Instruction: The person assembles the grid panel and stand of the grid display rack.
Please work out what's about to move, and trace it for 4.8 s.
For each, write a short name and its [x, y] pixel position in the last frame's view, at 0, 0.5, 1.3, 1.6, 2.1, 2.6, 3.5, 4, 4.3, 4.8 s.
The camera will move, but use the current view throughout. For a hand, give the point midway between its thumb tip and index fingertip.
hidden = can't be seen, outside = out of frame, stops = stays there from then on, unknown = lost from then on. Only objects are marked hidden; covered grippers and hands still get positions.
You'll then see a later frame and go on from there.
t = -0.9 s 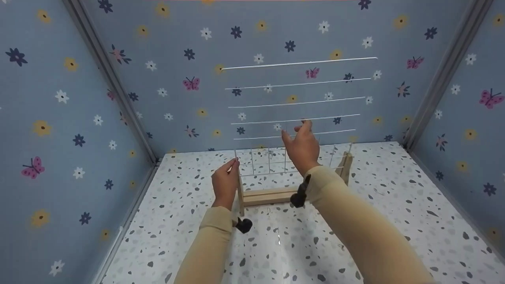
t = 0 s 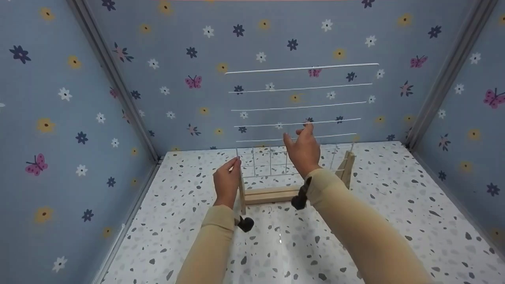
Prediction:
white wire grid panel: [297, 124] [297, 126] [296, 133] [296, 135] [295, 137] [295, 140] [295, 144] stops
right hand: [288, 125] [288, 128] [286, 134] [287, 135] [286, 138] [286, 141] [286, 144] [287, 145] [301, 147] [346, 141]

